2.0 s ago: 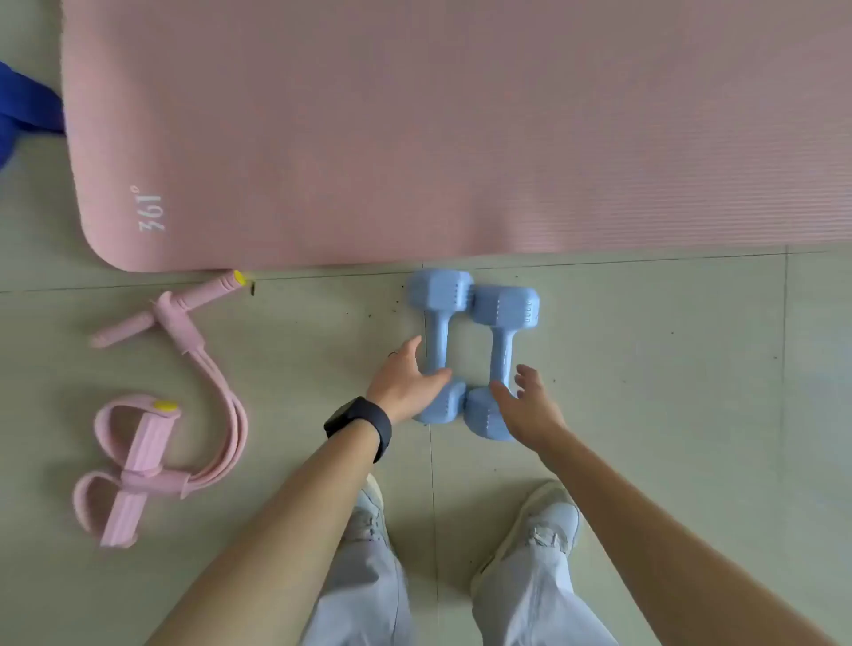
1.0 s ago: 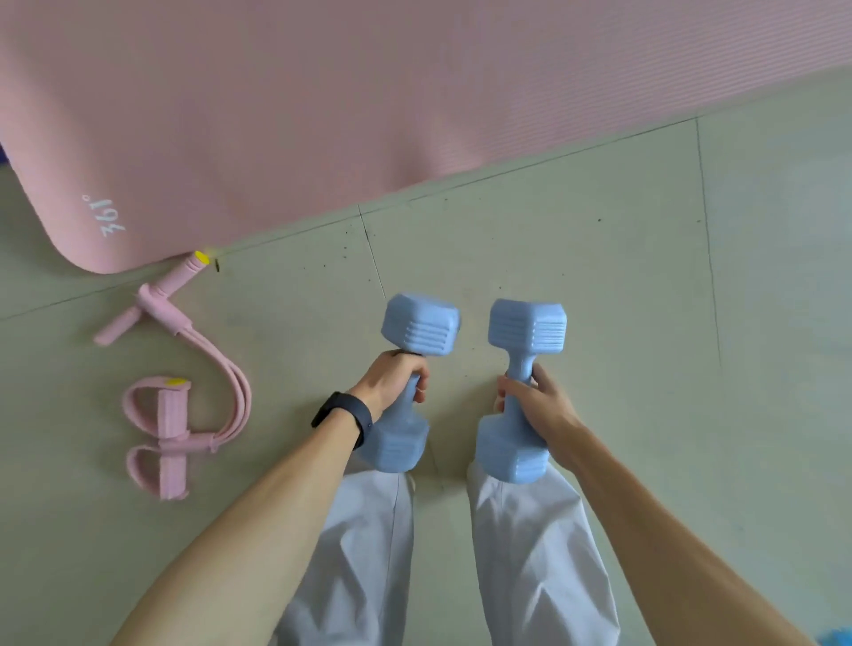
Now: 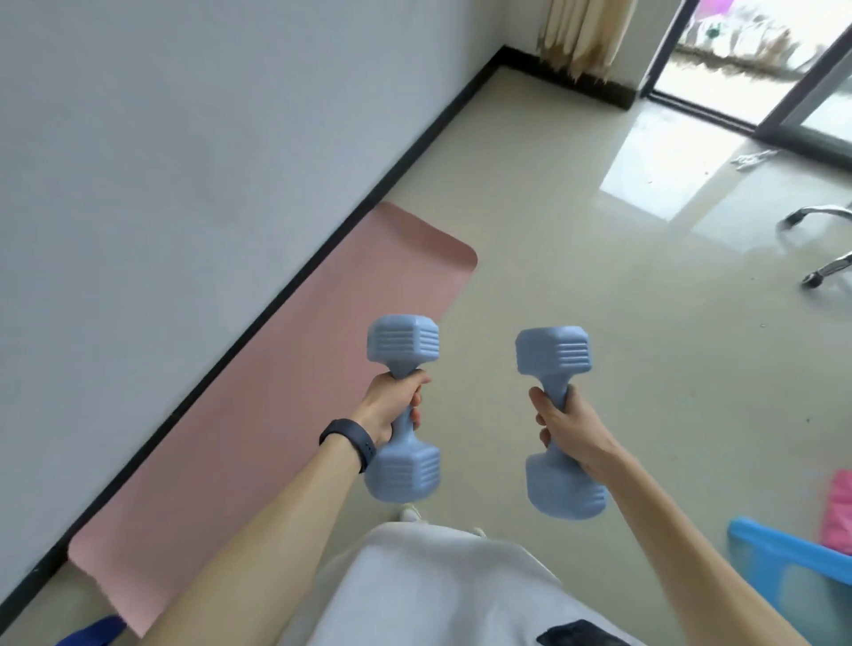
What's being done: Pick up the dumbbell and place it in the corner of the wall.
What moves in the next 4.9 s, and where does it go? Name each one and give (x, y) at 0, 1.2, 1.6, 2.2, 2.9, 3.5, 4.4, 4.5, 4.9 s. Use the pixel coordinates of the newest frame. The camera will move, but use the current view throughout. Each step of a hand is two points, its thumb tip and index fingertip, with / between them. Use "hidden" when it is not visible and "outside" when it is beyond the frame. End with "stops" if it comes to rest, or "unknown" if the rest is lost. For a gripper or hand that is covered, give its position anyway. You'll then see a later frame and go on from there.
light blue dumbbell: (402, 410) (606, 38) outside outside (598, 94) (587, 132) stops
light blue dumbbell: (559, 421) (717, 4) outside outside (640, 76) (617, 120) (611, 118) stops
left hand: (429, 379)/(418, 387) outside/(633, 2) outside outside (615, 67)/(613, 68) (604, 109)/(600, 113) (595, 109)/(592, 112) stops
right hand: (533, 392)/(546, 406) outside outside outside (638, 69)/(637, 74) (616, 114)/(615, 118) stops

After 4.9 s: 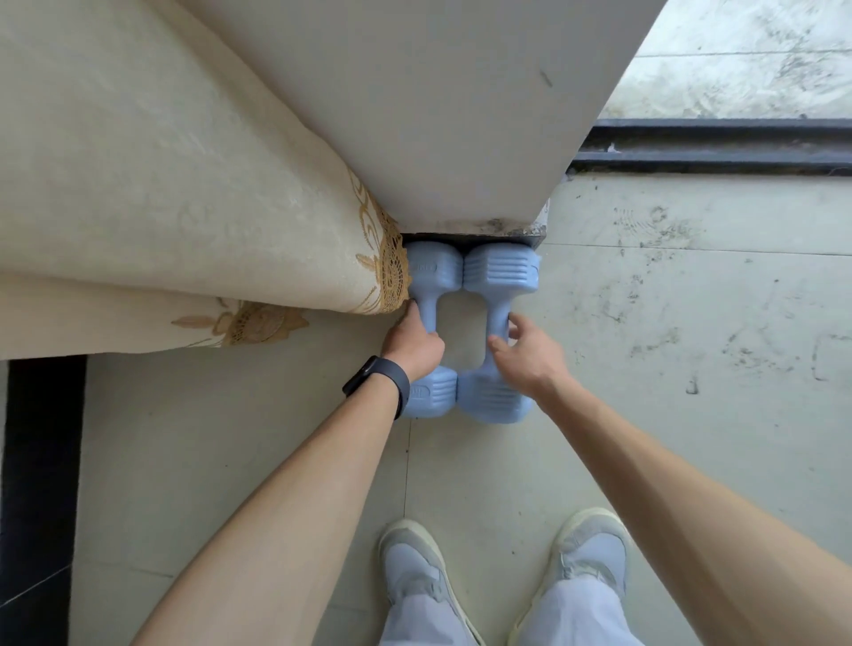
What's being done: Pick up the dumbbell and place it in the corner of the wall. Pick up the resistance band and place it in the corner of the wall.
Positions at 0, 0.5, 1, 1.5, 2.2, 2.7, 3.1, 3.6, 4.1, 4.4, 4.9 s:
light blue dumbbell: (426, 326) (431, 345) stops
left hand: (431, 334)/(421, 308) outside/(482, 523) unknown
right hand: (495, 336)/(500, 323) outside unknown

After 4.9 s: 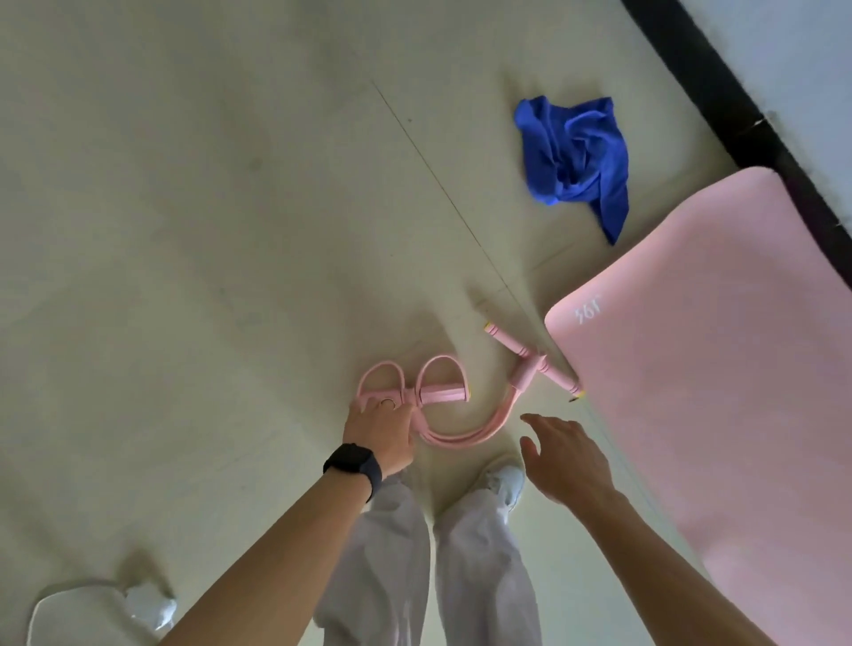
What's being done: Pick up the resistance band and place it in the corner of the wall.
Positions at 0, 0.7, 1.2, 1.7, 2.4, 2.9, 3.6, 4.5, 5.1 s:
pink pedal resistance band: (459, 402) (441, 417) (442, 464) hidden hidden hidden hidden hidden hidden
left hand: (410, 429)/(410, 408) (422, 400)/(417, 385) (398, 411)/(385, 386) unknown
right hand: (524, 432)/(521, 409) (520, 392)/(522, 370) (585, 516)/(610, 465) unknown

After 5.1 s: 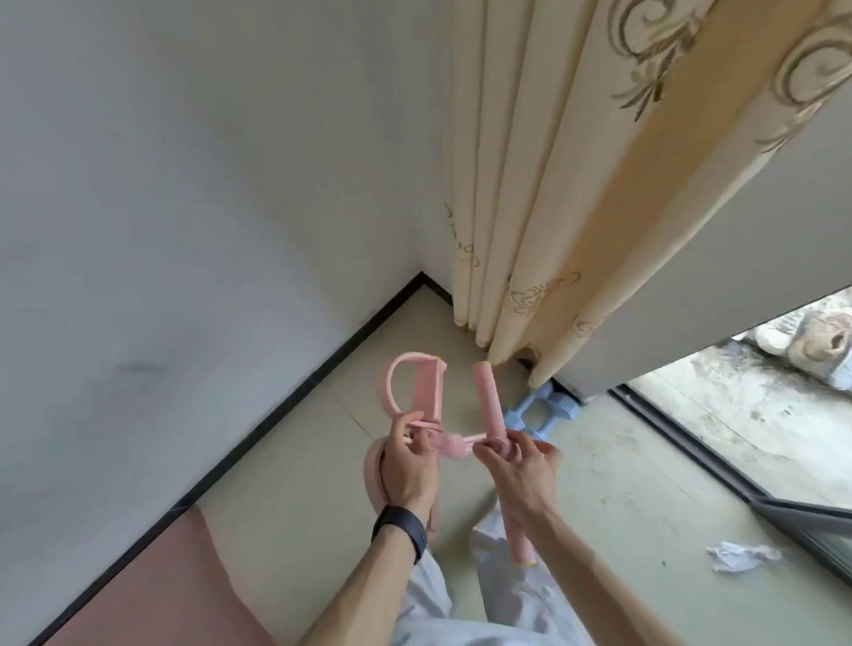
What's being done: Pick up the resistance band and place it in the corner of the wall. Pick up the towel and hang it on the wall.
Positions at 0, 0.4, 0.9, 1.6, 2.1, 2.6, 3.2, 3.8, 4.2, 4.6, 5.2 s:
pink pedal resistance band: (453, 442) (467, 362) (430, 355) (434, 369) (440, 380) (464, 369) (457, 373) (450, 375) (450, 375) (450, 375) hidden
left hand: (421, 433)/(430, 416) (447, 386)/(455, 375) (407, 359)/(374, 361) (415, 397)/(401, 384) (427, 405)/(416, 395) (457, 385)/(455, 388) (445, 391)/(437, 377) (441, 393)/(436, 378) (426, 392)/(426, 377) (342, 410)/(334, 387) outside
right hand: (479, 451)/(488, 444) (453, 412)/(483, 401) (457, 416)/(467, 388) (452, 398)/(455, 381) (460, 424)/(453, 389) (486, 392)/(480, 373) (472, 397)/(470, 373) (467, 413)/(464, 379) (450, 394)/(450, 390) (386, 387)/(384, 382) outside

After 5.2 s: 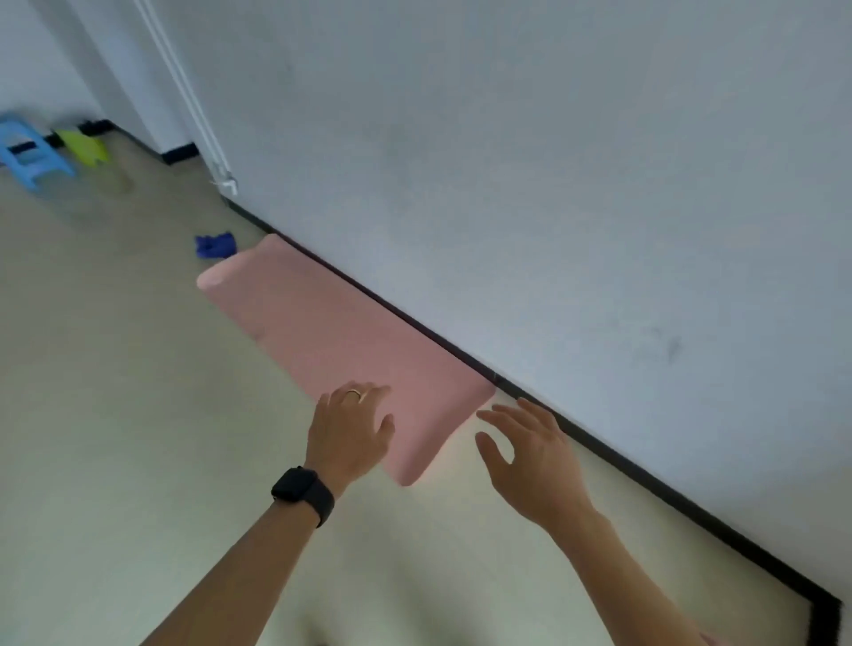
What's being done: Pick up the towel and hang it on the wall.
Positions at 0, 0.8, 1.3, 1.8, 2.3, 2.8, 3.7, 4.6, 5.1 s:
left hand: (388, 415)/(388, 389) (49, 302)/(55, 285) outside outside (12, 138)/(18, 133) (43, 127)/(51, 124) (110, 130)/(121, 131) (188, 217)/(196, 217) (191, 246)/(194, 245)
right hand: (481, 436)/(480, 413) (117, 293)/(128, 282) (46, 214)/(54, 208) (25, 167)/(33, 162) (66, 138)/(73, 135) (83, 127)/(93, 125) (124, 130)/(136, 134) (196, 218)/(205, 221) (208, 255)/(211, 251)

